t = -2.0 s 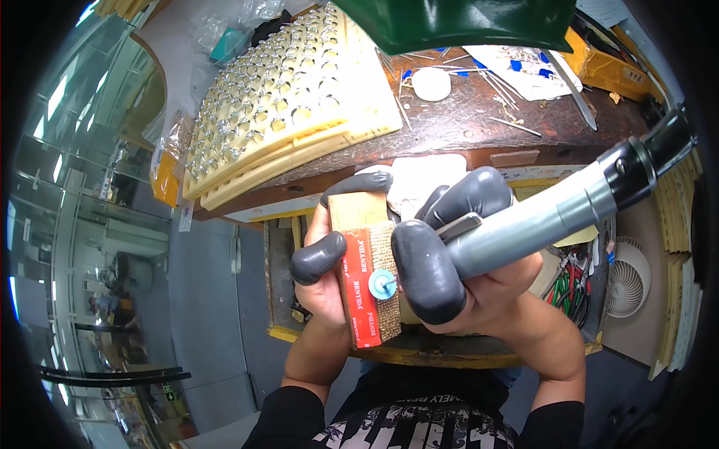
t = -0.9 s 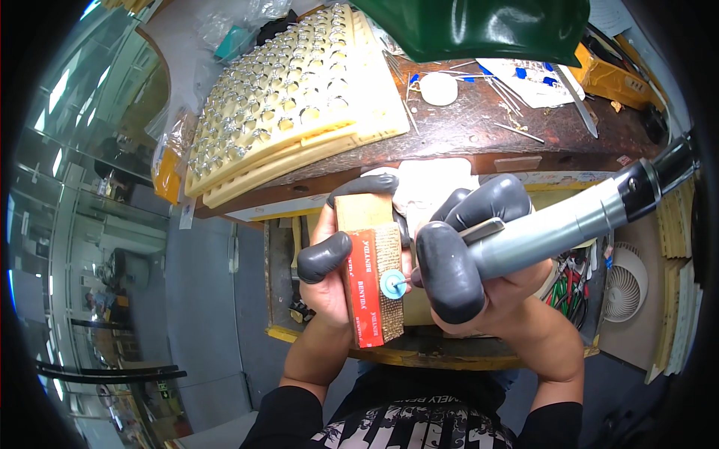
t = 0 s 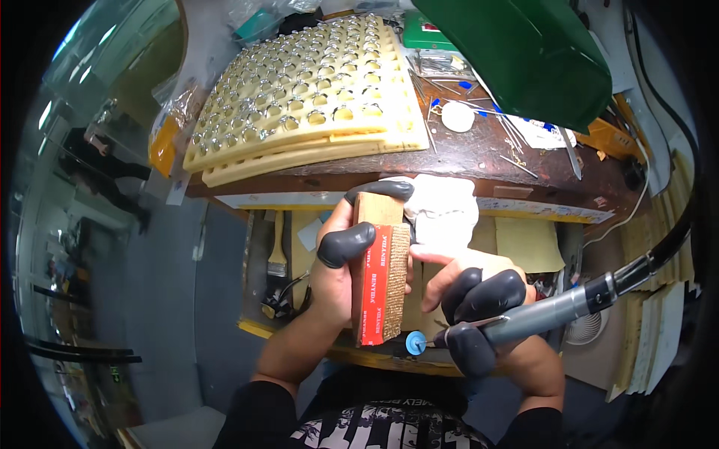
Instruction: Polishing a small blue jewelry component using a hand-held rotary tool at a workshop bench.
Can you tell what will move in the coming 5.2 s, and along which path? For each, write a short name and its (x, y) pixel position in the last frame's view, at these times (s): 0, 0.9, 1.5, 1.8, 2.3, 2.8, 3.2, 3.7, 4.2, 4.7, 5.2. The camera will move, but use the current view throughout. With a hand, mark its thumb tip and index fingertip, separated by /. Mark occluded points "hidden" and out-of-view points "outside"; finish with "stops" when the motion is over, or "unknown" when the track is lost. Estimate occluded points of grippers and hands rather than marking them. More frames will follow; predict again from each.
silver rotary tool with blue polishing disc: (528, 320) (525, 347) (523, 358) (511, 353) (548, 287) (528, 240) (524, 242) (522, 243) (522, 243) (525, 246) (521, 250)
left hand: (355, 228)/(389, 193) (373, 220)/(403, 194) (381, 218)/(405, 192) (381, 220)/(405, 192) (340, 223)/(385, 197) (341, 229)/(389, 190) (349, 234)/(387, 187) (345, 233)/(381, 186) (348, 231)/(380, 185) (344, 234)/(380, 188) (344, 236)/(379, 191)
right hand: (443, 342)/(453, 319) (427, 336)/(448, 331) (425, 347)/(453, 331) (415, 351)/(445, 330) (530, 293)/(480, 281) (436, 246)/(439, 232) (434, 244)/(437, 236) (427, 249)/(429, 247) (421, 257)/(426, 247) (429, 253)/(438, 231) (431, 252)/(428, 242)

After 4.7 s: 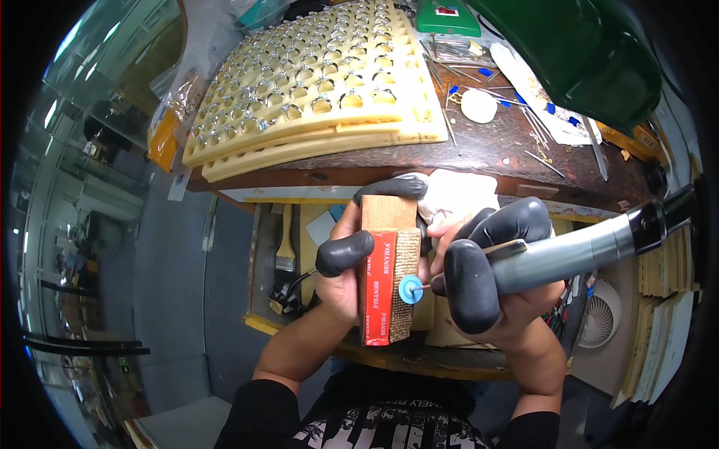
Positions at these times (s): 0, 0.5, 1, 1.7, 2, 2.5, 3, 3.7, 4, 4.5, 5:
left hand: (353, 235)/(393, 182) (353, 236)/(392, 185) (348, 237)/(389, 183) (346, 235)/(390, 186) (347, 233)/(387, 183) (340, 233)/(387, 184) (338, 228)/(385, 181) (339, 231)/(382, 182) (333, 235)/(395, 187) (338, 231)/(395, 185) (331, 233)/(395, 187)
right hand: (447, 260)/(459, 238) (450, 259)/(448, 248) (445, 258)/(447, 249) (439, 266)/(448, 240) (443, 260)/(455, 242) (444, 258)/(454, 248) (445, 266)/(454, 247) (439, 267)/(454, 243) (435, 271)/(453, 245) (432, 274)/(453, 246) (430, 276)/(448, 245)

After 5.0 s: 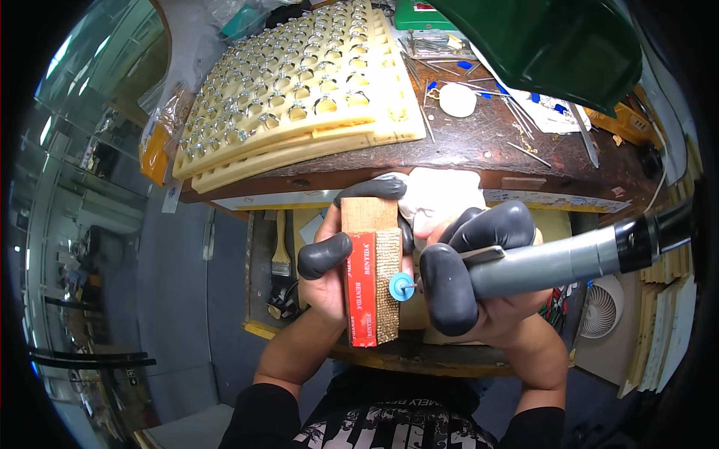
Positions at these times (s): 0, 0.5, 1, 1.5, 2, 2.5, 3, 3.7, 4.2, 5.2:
left hand: (314, 238)/(378, 188) (317, 236)/(367, 185) (327, 240)/(369, 186) (335, 242)/(369, 184) (338, 244)/(368, 186) (335, 244)/(364, 184) (334, 245)/(364, 184) (323, 245)/(362, 189) (334, 251)/(364, 178) (345, 261)/(379, 188)
right hand: (413, 276)/(427, 245) (418, 277)/(431, 254) (426, 269)/(428, 254) (419, 270)/(428, 250) (428, 266)/(430, 248) (422, 265)/(426, 252) (409, 278)/(423, 253) (403, 270)/(426, 257) (397, 275)/(411, 265) (426, 294)/(426, 258)

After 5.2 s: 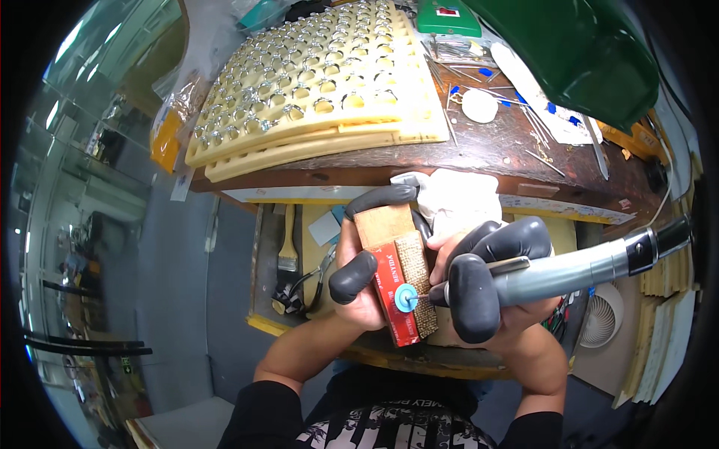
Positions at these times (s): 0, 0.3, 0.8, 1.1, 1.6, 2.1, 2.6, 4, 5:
silver rotary tool with blue polishing disc: (550, 277) (549, 276) (553, 275) (550, 275) (551, 278) (548, 275) (548, 346) (543, 359) (557, 272)
left hand: (365, 257)/(398, 188) (366, 256)/(383, 187) (366, 244)/(391, 190) (368, 246)/(390, 188) (365, 256)/(388, 191) (370, 256)/(383, 189) (368, 254)/(387, 191) (391, 255)/(405, 195) (373, 254)/(393, 188)
right hand: (445, 292)/(445, 257) (463, 302)/(447, 253) (469, 281)/(459, 243) (481, 286)/(459, 237) (483, 291)/(447, 250) (474, 298)/(436, 262) (454, 357)/(449, 333) (425, 359)/(458, 344) (458, 270)/(476, 247)

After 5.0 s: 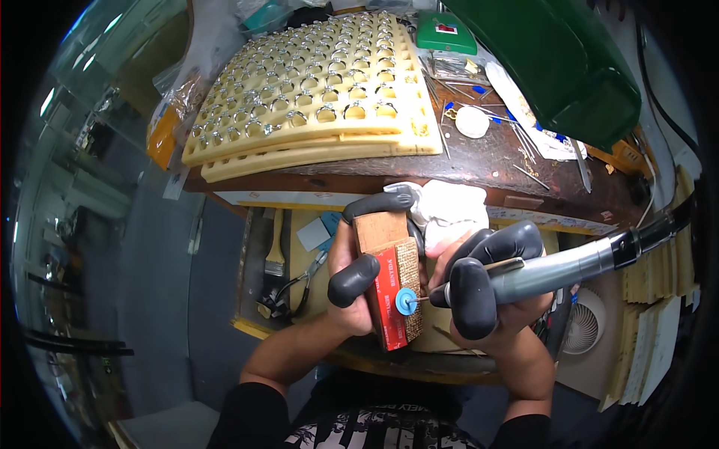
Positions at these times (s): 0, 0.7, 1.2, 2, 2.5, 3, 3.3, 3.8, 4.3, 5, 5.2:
left hand: (369, 257)/(387, 196) (369, 259)/(384, 194) (368, 259)/(384, 197) (362, 257)/(376, 195) (340, 240)/(389, 210) (336, 242)/(379, 198) (355, 248)/(384, 196) (361, 252)/(382, 198) stops
right hand: (449, 273)/(467, 252) (442, 277)/(468, 253) (437, 281)/(448, 261) (430, 278)/(453, 265) (428, 279)/(449, 273) (426, 279)/(451, 258) (431, 281)/(456, 249) (470, 285)/(446, 276) (480, 282)/(448, 274) (472, 278)/(449, 276) (461, 286)/(448, 274)

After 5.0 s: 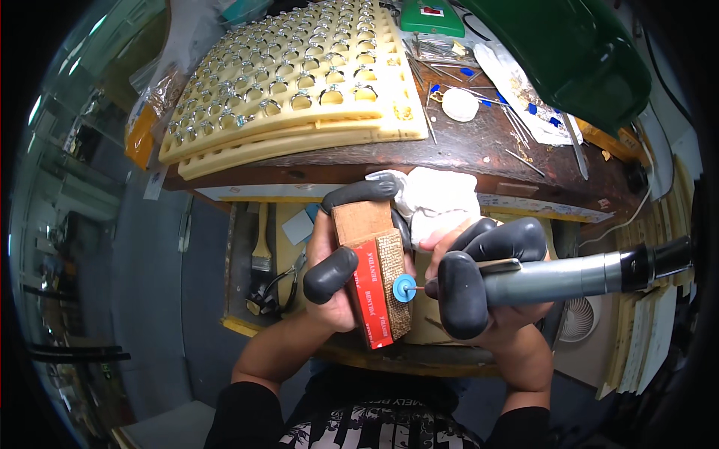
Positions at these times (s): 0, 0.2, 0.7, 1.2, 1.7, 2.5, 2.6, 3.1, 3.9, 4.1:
silver rotary tool with blue polishing disc: (543, 282) (542, 282) (541, 284) (539, 284) (538, 283) (542, 277) (541, 275) (554, 304) (547, 305) (537, 315)
left hand: (345, 247)/(371, 186) (346, 250)/(371, 185) (341, 249)/(366, 186) (336, 245)/(363, 186) (339, 249)/(363, 185) (342, 239)/(362, 182) (340, 238)/(362, 181) (332, 237)/(374, 186) (364, 236)/(397, 187) (368, 242)/(397, 190)
right hand: (465, 275)/(440, 271) (454, 283)/(439, 269) (427, 280)/(443, 262) (423, 273)/(448, 256) (426, 269)/(454, 251) (423, 278)/(448, 245) (422, 279)/(443, 244) (462, 323)/(443, 281) (456, 326)/(458, 284) (452, 333)/(455, 287)

